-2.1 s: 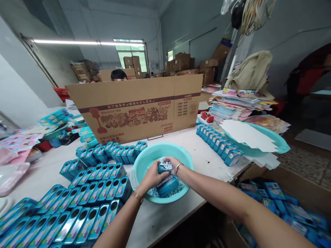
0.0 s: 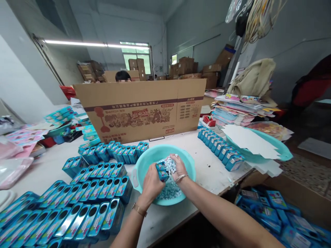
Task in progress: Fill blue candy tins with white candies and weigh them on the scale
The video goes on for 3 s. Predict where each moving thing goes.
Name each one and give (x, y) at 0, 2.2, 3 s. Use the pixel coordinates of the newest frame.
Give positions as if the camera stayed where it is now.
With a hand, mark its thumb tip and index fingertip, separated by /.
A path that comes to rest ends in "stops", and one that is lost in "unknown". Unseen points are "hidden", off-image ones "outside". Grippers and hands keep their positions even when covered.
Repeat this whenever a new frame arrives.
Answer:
pair of blue candy tins: (162, 170) (150, 164) (165, 167)
left hand: (160, 181)/(158, 165) (154, 171)/(145, 159) (166, 178)/(162, 163)

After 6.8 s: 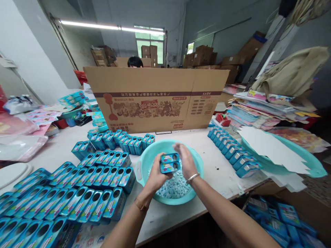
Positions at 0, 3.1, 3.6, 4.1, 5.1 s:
pair of blue candy tins: (170, 163) hidden hidden (150, 142) (150, 142)
pair of blue candy tins: hidden hidden (291, 230) (214, 211) (197, 217)
right hand: (181, 144)/(175, 147) outside (286, 247)/(303, 224) (237, 219)/(212, 198) (218, 221)/(209, 210)

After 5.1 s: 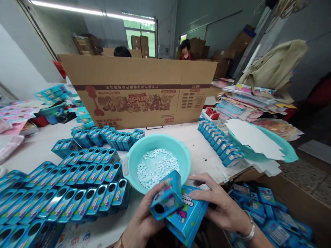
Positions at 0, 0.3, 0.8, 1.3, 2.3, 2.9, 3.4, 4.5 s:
pair of blue candy tins: (178, 205) (172, 200) (162, 184) (105, 167) (160, 172) (160, 169) (157, 166) (167, 168)
turquoise plastic basin of candies: (158, 164) (158, 164) (158, 164) (159, 163) (171, 173) stops
left hand: (165, 180)/(175, 186) (161, 189)/(169, 185) (162, 196)/(137, 162) (125, 175)/(115, 165) (155, 181)/(153, 164) (152, 180)/(151, 161) (157, 174)/(148, 160) (169, 178)/(163, 158)
right hand: (199, 206)/(190, 198) (200, 202)/(195, 171) (166, 204)/(163, 176) (183, 167)/(187, 154) (176, 166)/(170, 159) (158, 200)/(159, 190) (166, 170)/(167, 173) (176, 147)/(174, 150)

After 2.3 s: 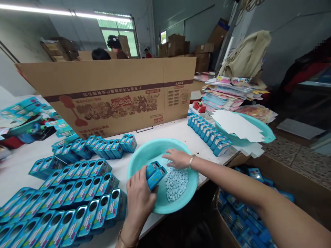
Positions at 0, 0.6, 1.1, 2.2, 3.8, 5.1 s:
pair of blue candy tins: (155, 175) (154, 172) (151, 170) (160, 171) (147, 165) (167, 169)
left hand: (151, 186)/(146, 169) (147, 185)/(143, 166) (151, 178)/(140, 165) (164, 180)/(156, 161) (152, 169)/(139, 158) (167, 177)/(160, 159)
right hand: (170, 166)/(164, 160) (156, 204)/(156, 194) (160, 172)/(161, 175) (166, 148)/(164, 151) unknown

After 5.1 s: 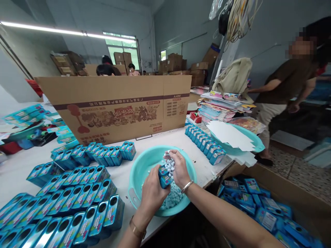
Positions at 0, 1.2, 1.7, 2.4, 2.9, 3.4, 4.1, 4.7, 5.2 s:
pair of blue candy tins: (165, 175) hidden (151, 176) (162, 174) (165, 174) (162, 176) (166, 181) (140, 179) (137, 175)

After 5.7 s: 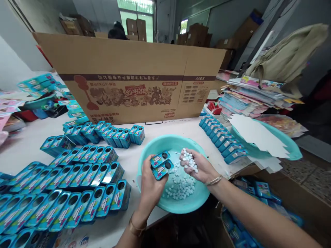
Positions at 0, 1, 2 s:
pair of blue candy tins: (162, 165) (177, 167) (176, 178)
left hand: (165, 173)/(154, 156) (179, 178)/(172, 157) (175, 188)/(170, 165)
right hand: (183, 149)/(184, 154) (190, 149)/(189, 148) (178, 165)/(173, 165)

